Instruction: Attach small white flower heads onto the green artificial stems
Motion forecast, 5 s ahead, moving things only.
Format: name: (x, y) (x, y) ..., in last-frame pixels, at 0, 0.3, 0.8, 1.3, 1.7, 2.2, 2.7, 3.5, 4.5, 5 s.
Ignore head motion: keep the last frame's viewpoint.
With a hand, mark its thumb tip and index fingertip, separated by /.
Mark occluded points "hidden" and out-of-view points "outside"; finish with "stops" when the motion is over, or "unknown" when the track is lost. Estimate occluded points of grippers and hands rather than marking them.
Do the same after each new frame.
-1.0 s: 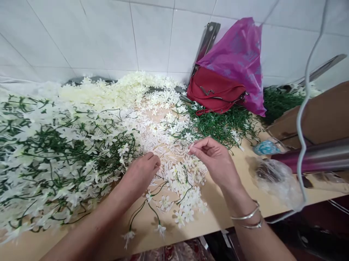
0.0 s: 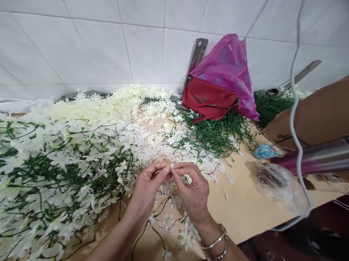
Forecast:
thin green branched stem: (191, 205) (191, 205) (191, 205) (191, 205) (191, 205) (191, 205) (191, 205) (191, 205) (180, 167) hidden
small white flower head: (171, 167) (172, 168) (169, 167) (171, 171) (171, 169) (173, 172) (173, 174) outside (164, 171) (163, 170)
left hand: (170, 167)/(170, 167) (171, 168)/(171, 168) (167, 166)/(166, 168) (171, 170)/(171, 171) (170, 170)/(170, 171) (168, 172)/(171, 175) (171, 173)/(172, 175) outside (168, 171)/(165, 171) (164, 165)/(163, 168)
right hand: (174, 170)/(174, 175) (176, 171)/(174, 178) (175, 173)/(175, 180) (175, 173)/(173, 180) (176, 171)/(175, 173) (176, 172)/(176, 178) (175, 174)/(181, 183) (197, 250)/(193, 211) (187, 169)/(179, 157) (165, 167)/(163, 166)

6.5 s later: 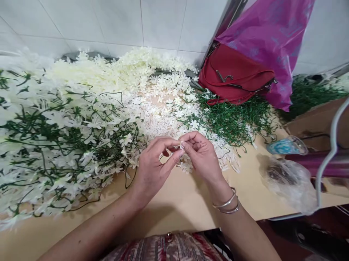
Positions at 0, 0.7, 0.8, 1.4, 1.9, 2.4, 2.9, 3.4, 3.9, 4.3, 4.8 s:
thin green branched stem: hidden (188, 149) (188, 149) (188, 149) (188, 149) (185, 145) (181, 137) (167, 152) (163, 153) (164, 153) (164, 149)
small white flower head: (181, 146) (202, 130) (202, 130) (204, 127) (210, 126) (210, 126) (207, 129) (198, 134) (187, 142) (184, 145) (182, 144)
left hand: (180, 150)/(180, 147) (172, 152)/(175, 153) (172, 152)/(173, 154) unknown
right hand: (180, 141)/(182, 142) (199, 131)/(203, 131) (198, 131)/(203, 131) (202, 128)/(206, 129) (207, 126)/(212, 128) (208, 126)/(212, 127) (205, 130)/(208, 130) (197, 136)/(198, 135) (187, 144)/(187, 144) (183, 145)/(184, 147) (182, 145)/(181, 147)

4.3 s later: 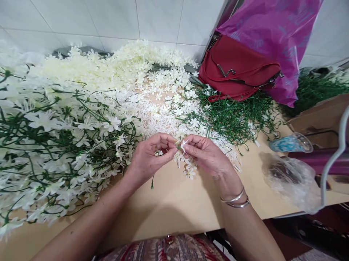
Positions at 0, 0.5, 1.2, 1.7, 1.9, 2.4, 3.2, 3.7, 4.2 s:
thin green branched stem: (162, 154) (162, 150) (162, 152) (164, 150) (163, 150) (164, 151) (165, 154) (165, 156) (165, 170)
small white flower head: (183, 145) (182, 144) (178, 144) (177, 146) (176, 146) (180, 144) (180, 146) (178, 148) (176, 176)
left hand: (176, 150)/(175, 143) (176, 148)/(173, 143) (175, 146)/(175, 150) (174, 147)/(174, 152) (174, 147)/(173, 152) (174, 145)/(175, 147) (176, 147)/(177, 149) (177, 148)/(178, 151) (174, 171)/(175, 177)
right hand: (183, 146)/(184, 147) (181, 146)/(181, 147) (178, 146)/(182, 146) (177, 147)/(183, 148) (177, 147)/(182, 147) (183, 145)/(182, 138) (181, 145)/(182, 144) (178, 147)/(181, 147) (180, 154)/(179, 156)

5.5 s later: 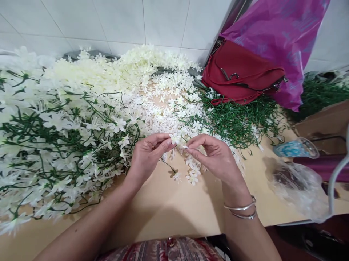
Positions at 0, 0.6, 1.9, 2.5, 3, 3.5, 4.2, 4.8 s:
thin green branched stem: (165, 162) (165, 162) (165, 162) (165, 162) (172, 155) (161, 159) stops
small white flower head: (177, 177) (177, 177) (177, 177) (177, 177) (195, 174) hidden hidden hidden
small white flower head: (176, 140) (181, 139) (194, 137) (190, 140) (187, 144) (172, 160) (182, 153) (179, 160)
left hand: (175, 140)/(172, 137) (176, 146)/(178, 142) (162, 144)/(170, 146) (140, 161)/(143, 164) (156, 156)/(156, 161) (173, 152)/(173, 148) (171, 158)/(173, 155) (173, 159)/(174, 160)
right hand: (188, 149)/(191, 152) (180, 144)/(186, 136) (192, 136)/(195, 137) (187, 141)/(192, 141) (186, 144)/(190, 144) (172, 157)/(175, 159) (182, 153)/(181, 153) (177, 159)/(182, 160)

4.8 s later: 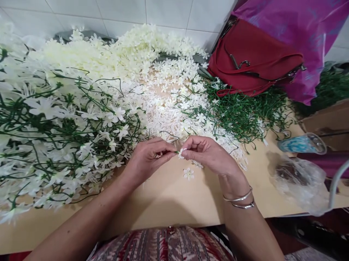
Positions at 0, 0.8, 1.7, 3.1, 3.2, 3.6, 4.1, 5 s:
small white flower head: (181, 153) (176, 150) (177, 146) hidden hidden hidden hidden hidden
left hand: (175, 153)/(176, 154) (172, 153)/(174, 154) (170, 148)/(175, 148) (128, 124)/(112, 83) unknown
right hand: (180, 153)/(184, 154) (175, 151)/(180, 154) (178, 146)/(178, 141) (189, 151)/(191, 152) (188, 160)/(190, 162) (195, 160)/(194, 168) (204, 134)/(203, 133) (184, 157)/(187, 159)

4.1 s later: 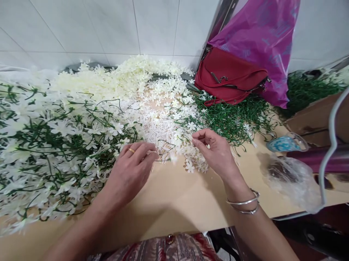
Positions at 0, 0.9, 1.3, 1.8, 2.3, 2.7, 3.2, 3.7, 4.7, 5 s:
small white flower head: hidden hidden hidden (185, 161) (170, 148) (170, 148) (171, 149) (169, 148) (171, 150) (167, 150)
short green stem: hidden hidden hidden hidden (184, 123) (180, 128) (183, 134) (180, 151) (179, 167) (179, 167)
left hand: (148, 160)/(158, 159) (154, 191)/(158, 191) (146, 171)/(155, 159) (187, 156)/(185, 159) (168, 145)/(167, 147) (170, 148)/(169, 147) (171, 149)/(167, 149) (165, 147)/(165, 148) (172, 148)/(169, 149) (167, 145)/(164, 147)
right hand: (194, 140)/(193, 140) (177, 162)/(180, 164) (159, 166)/(163, 162) (180, 140)/(182, 138) (192, 125)/(190, 127) (187, 131)/(187, 130) (190, 129)/(196, 126) (179, 142)/(180, 138) (170, 139)/(166, 140) (180, 132)/(179, 132)

